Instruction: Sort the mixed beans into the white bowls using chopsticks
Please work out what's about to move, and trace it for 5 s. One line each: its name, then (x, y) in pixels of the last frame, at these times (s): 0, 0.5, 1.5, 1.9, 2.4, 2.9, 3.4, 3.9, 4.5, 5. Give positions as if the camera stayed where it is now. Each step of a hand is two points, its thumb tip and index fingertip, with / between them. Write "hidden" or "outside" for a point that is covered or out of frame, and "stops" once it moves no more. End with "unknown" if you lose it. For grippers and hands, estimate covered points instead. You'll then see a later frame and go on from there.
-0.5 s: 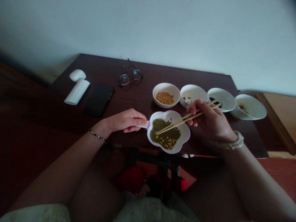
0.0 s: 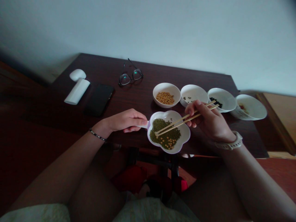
pair of wooden chopsticks: (187, 119) (191, 116) (192, 116) (189, 119) (192, 115) (203, 97) (203, 98) (205, 100) (191, 120) (189, 120)
right hand: (196, 99)/(191, 115) (204, 94)/(200, 110) (204, 93)/(200, 109) (197, 98)/(193, 114) (204, 95)/(200, 110) (225, 83)/(216, 95) (222, 84)/(213, 95) (225, 85)/(220, 98) (203, 99)/(199, 113) (197, 100)/(194, 116)

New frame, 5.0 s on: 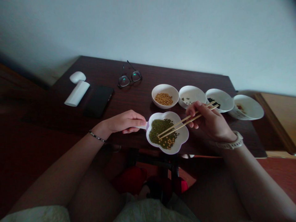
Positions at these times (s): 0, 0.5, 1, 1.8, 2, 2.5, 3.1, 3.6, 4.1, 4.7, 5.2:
pair of wooden chopsticks: (188, 121) (196, 113) (202, 100) (206, 98) (207, 99) (194, 116) (196, 118) (199, 112) (199, 111) (198, 109) (199, 99)
right hand: (196, 101)/(193, 116) (210, 93)/(208, 106) (218, 87)/(218, 96) (227, 85)/(217, 96) (228, 85)/(220, 97) (206, 95)/(203, 109) (202, 99)/(200, 113) (212, 92)/(211, 106) (211, 91)/(211, 104) (207, 91)/(211, 101) (216, 85)/(209, 96)

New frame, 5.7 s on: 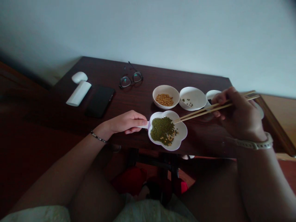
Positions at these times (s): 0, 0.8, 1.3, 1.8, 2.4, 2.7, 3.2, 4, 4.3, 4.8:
pair of wooden chopsticks: (215, 108) (216, 116) (218, 117) (220, 108) (206, 97) (206, 98) (211, 99) (212, 117) stops
right hand: (227, 88)/(223, 103) (218, 98)/(213, 115) (218, 99)/(215, 116) (235, 85)/(234, 103) (224, 83)/(217, 95) (225, 82)/(215, 96) (230, 84)/(222, 96) (217, 98)/(216, 114) stops

